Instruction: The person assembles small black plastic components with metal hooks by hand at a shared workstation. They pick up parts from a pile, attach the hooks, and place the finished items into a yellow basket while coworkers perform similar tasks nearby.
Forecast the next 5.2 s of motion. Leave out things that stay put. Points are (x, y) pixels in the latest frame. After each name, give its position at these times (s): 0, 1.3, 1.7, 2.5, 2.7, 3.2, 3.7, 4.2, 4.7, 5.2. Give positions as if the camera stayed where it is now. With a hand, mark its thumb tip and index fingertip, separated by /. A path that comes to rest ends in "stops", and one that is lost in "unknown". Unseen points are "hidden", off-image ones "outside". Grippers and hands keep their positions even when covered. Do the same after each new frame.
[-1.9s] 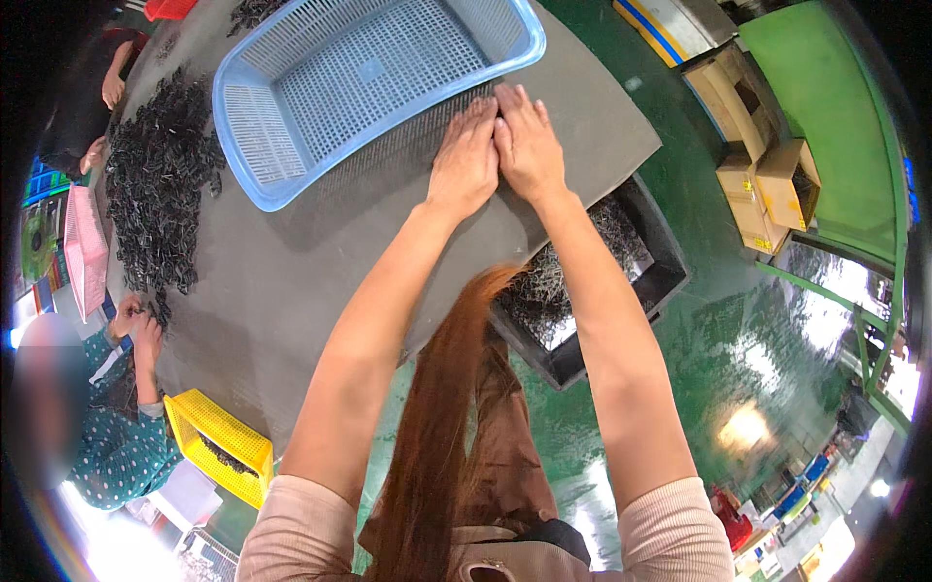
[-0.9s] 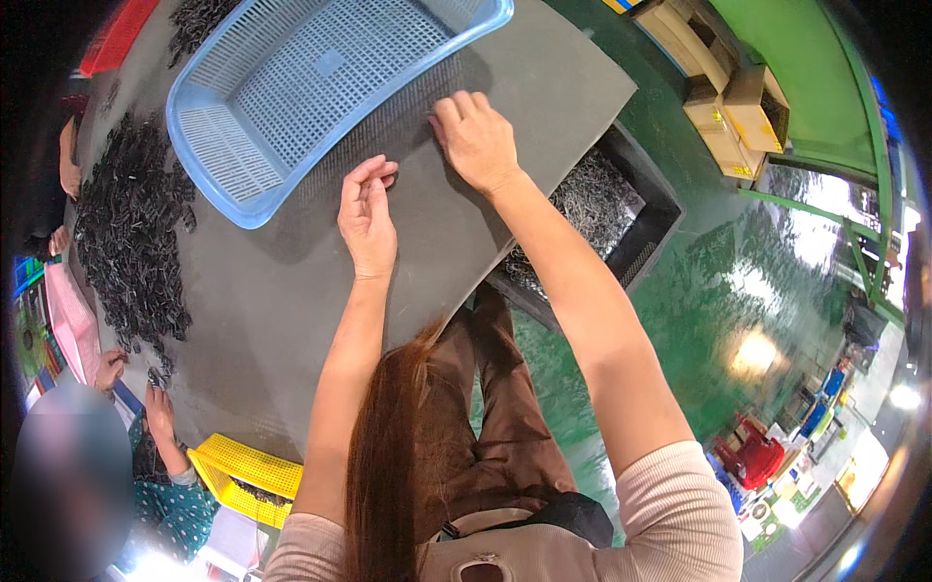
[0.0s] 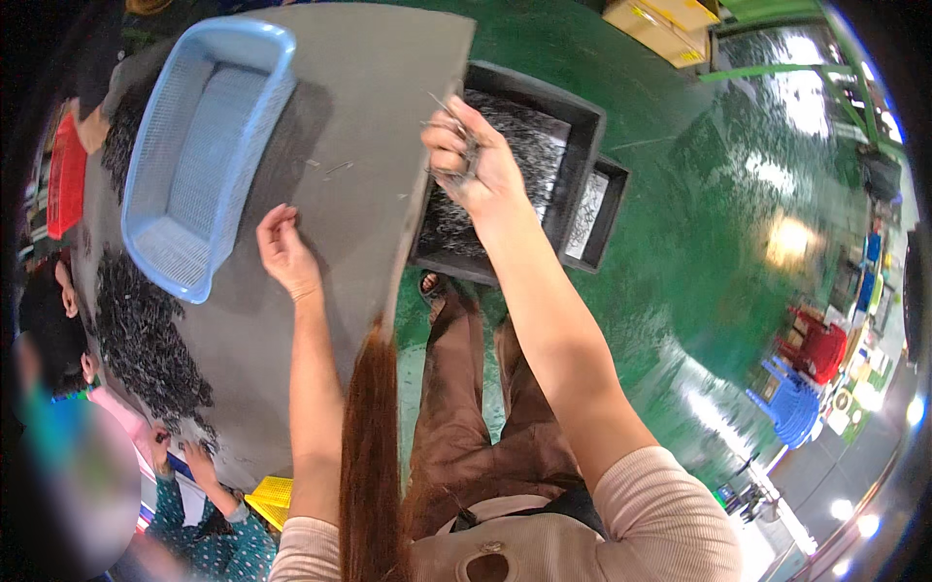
bunch of metal hooks: (460, 150) (658, 281) (639, 272) (596, 217) (596, 218) (593, 226) (576, 250) (549, 285) (508, 338) (508, 338)
large black crate of metal hooks: (507, 172) (507, 172) (507, 172) (504, 208) (502, 194) (519, 219) (550, 255) (550, 257) (579, 263) (635, 227)
left hand: (284, 222)/(281, 210) (459, 270)/(467, 257) (562, 300)/(579, 300) (536, 270)/(527, 272) (532, 261)/(518, 249) (527, 295)/(515, 285) (538, 391)/(537, 402) (509, 391)/(500, 355) (599, 347)/(598, 334) (400, 98)/(366, 72)
right hand: (458, 101)/(462, 125) (670, 258)/(666, 264) (651, 251)/(648, 259) (604, 197)/(602, 207) (603, 200)/(600, 206) (600, 205)/(598, 212) (522, 161)/(521, 156) (608, 182)/(610, 172) (654, 330)/(642, 301) (719, 313)/(717, 302)

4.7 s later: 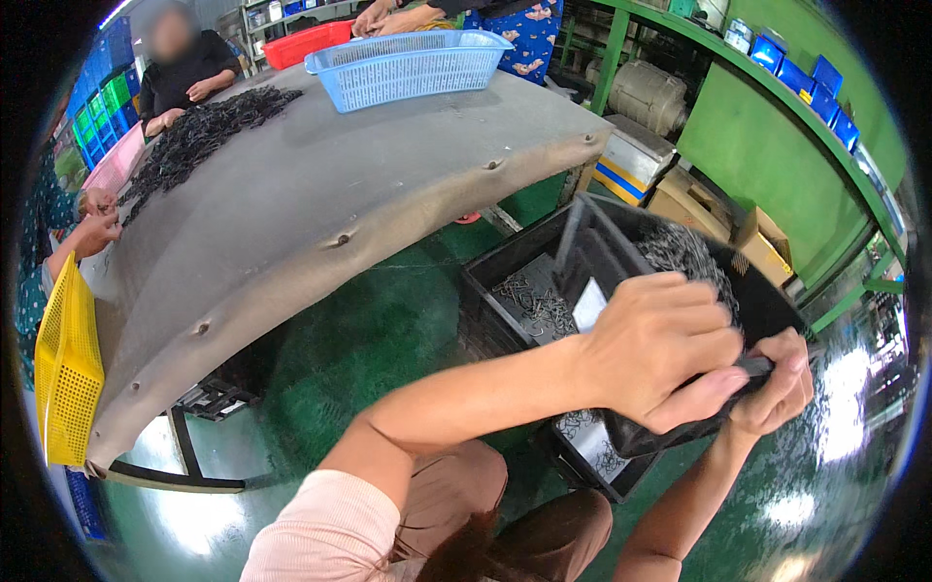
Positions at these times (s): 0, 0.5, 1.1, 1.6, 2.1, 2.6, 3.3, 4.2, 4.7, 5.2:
large black crate of metal hooks: (673, 291) (723, 362) (640, 340) (619, 298) (587, 275) (574, 273) (584, 253) (504, 191) stops
left hand: (716, 366)/(713, 341) (548, 134)/(534, 121) (524, 271)/(528, 242) (510, 240)/(499, 210) (446, 274)/(439, 248) (449, 253)/(461, 246) (373, 493)/(389, 495) (189, 238)/(194, 230) (210, 208)/(207, 203) (196, 185)/(194, 187)
right hand: (795, 354)/(761, 354) (836, 444)/(829, 436) (712, 413)/(702, 399) (703, 337)/(682, 352) (684, 284)/(660, 308) (674, 289)/(643, 311) (625, 306)/(621, 283) (295, 118)/(286, 118) (244, 188)/(232, 184) (235, 153)/(233, 155)

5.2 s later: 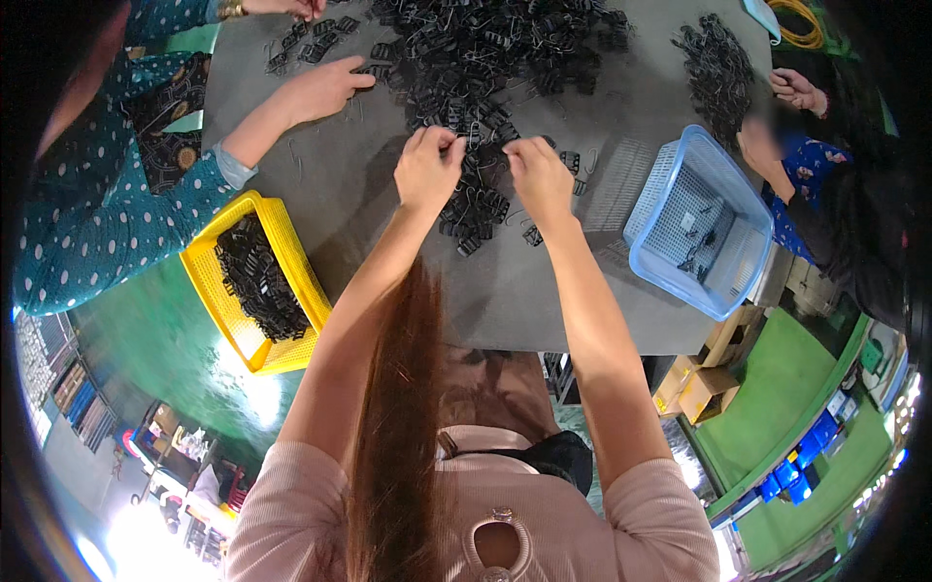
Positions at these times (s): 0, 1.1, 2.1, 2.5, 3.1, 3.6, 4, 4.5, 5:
left hand: (455, 144)/(451, 141) (455, 136)/(448, 129) (439, 227)/(452, 211) (419, 213)/(414, 194) (447, 224)/(442, 210) (457, 219)/(455, 204) (508, 214)/(512, 199) (513, 136)/(522, 121) (519, 152)/(529, 143)
right hand: (521, 155)/(517, 153) (510, 184)/(509, 178) (540, 212)/(541, 201) (502, 219)/(499, 215) (522, 218)/(527, 211) (567, 216)/(568, 201) (551, 218)/(549, 215) (564, 229)/(563, 228) (576, 225)/(573, 213)

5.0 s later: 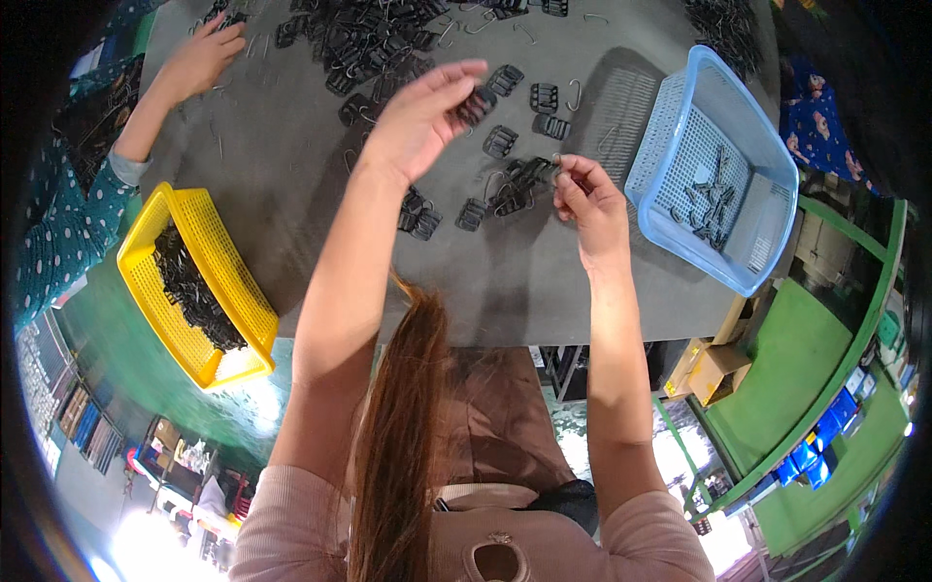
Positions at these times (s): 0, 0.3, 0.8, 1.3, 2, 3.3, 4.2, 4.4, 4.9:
handful of black plastic buckles: hidden hidden hidden hidden hidden (488, 182) (420, 224) (431, 221) (263, 286)
handful of black plastic buckles: hidden hidden (588, 116) (562, 142) (545, 174) (551, 139) (566, 198) (572, 196) (427, 217)
left hand: (470, 83)/(485, 73) (500, 105)/(492, 104) (415, 71)/(424, 74) (409, 99)/(416, 88) (499, 144)/(484, 138) (503, 193)/(503, 173) (430, 227)/(419, 211) (446, 234)/(432, 207) (270, 276)/(276, 256)
right hand: (561, 178)/(556, 162) (575, 165)/(581, 138) (564, 100)/(570, 101) (535, 145)/(542, 141) (524, 175)/(539, 164) (536, 143)/(553, 144) (544, 201)/(553, 195) (543, 205)/(549, 200) (396, 224)/(407, 216)

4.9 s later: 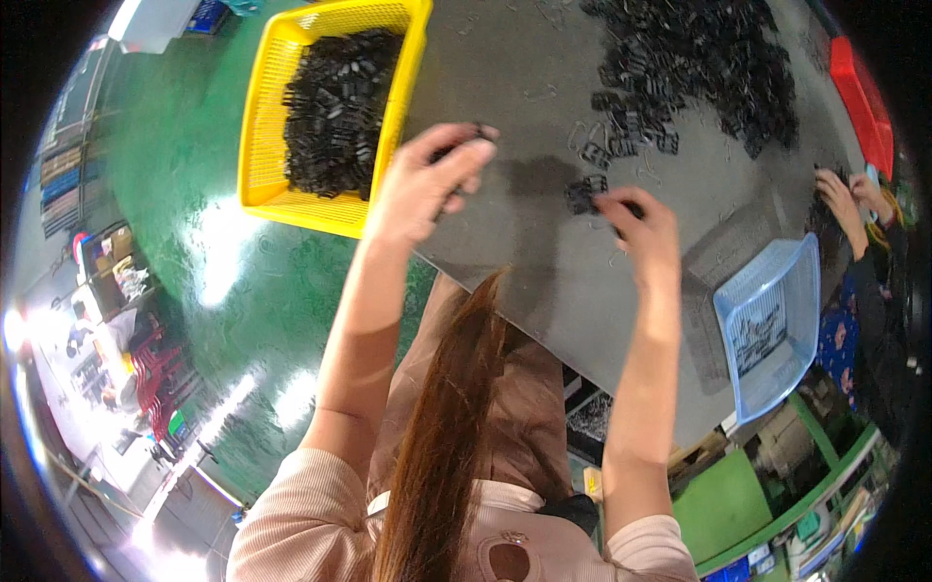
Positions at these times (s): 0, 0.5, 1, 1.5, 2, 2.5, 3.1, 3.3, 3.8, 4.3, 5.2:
handful of black plastic buckles: (626, 212) (569, 119) (665, 231) (694, 254) (653, 133) (638, 139) (629, 145) (642, 152) (640, 155) (685, 199) (703, 210)
handful of black plastic buckles: hidden hidden hidden (603, 172) (560, 137) (570, 129) (583, 119) (588, 129) (600, 155) (603, 156) (610, 157)
left hand: (485, 149)/(484, 140) (428, 107)/(423, 79) (627, 154)/(637, 133) (605, 177)/(594, 171) (579, 151)/(582, 122) (577, 118)/(571, 121) (611, 132)/(615, 122) (611, 117)/(615, 113) (630, 127)/(633, 128) (637, 164)/(627, 148) (637, 132)/(637, 148)
right hand: (604, 199)/(606, 200) (550, 122)/(561, 103) (668, 231)/(672, 227) (709, 251)/(700, 242) (643, 130)/(657, 134) (635, 140)/(642, 132) (618, 150)/(625, 128) (625, 154)/(624, 126) (641, 154)/(644, 141) (671, 186)/(668, 184) (691, 199)/(688, 198)

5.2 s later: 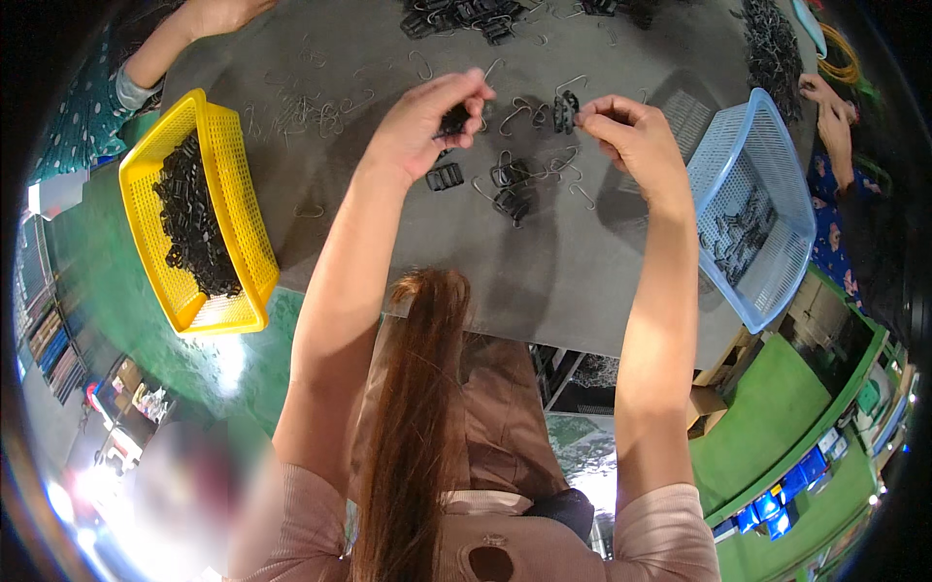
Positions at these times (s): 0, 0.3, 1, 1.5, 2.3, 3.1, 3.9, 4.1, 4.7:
handful of black plastic buckles: (602, 125) (609, 127) (522, 142) (513, 142) (507, 154) (600, 107) (602, 101) (610, 141) (544, 172)
handful of black plastic buckles: (453, 121) (502, 103) (437, 126) (415, 101) (395, 118) (412, 147) (478, 182) (448, 162) (441, 167)
left hand: (470, 76)/(483, 93) (547, 101)/(553, 98) (471, 97)/(483, 97) (459, 100)/(468, 97) (424, 112)/(434, 116) (437, 151)/(424, 135) (505, 184)/(508, 177) (453, 131)/(470, 139) (456, 143)/(473, 143)
right hand: (582, 120)/(582, 118) (573, 125)/(574, 116) (481, 149)/(483, 138) (485, 139)/(494, 135) (476, 153)/(491, 150) (577, 101)/(576, 93) (587, 100)/(602, 94) (601, 117)/(590, 105) (538, 173)/(546, 168)

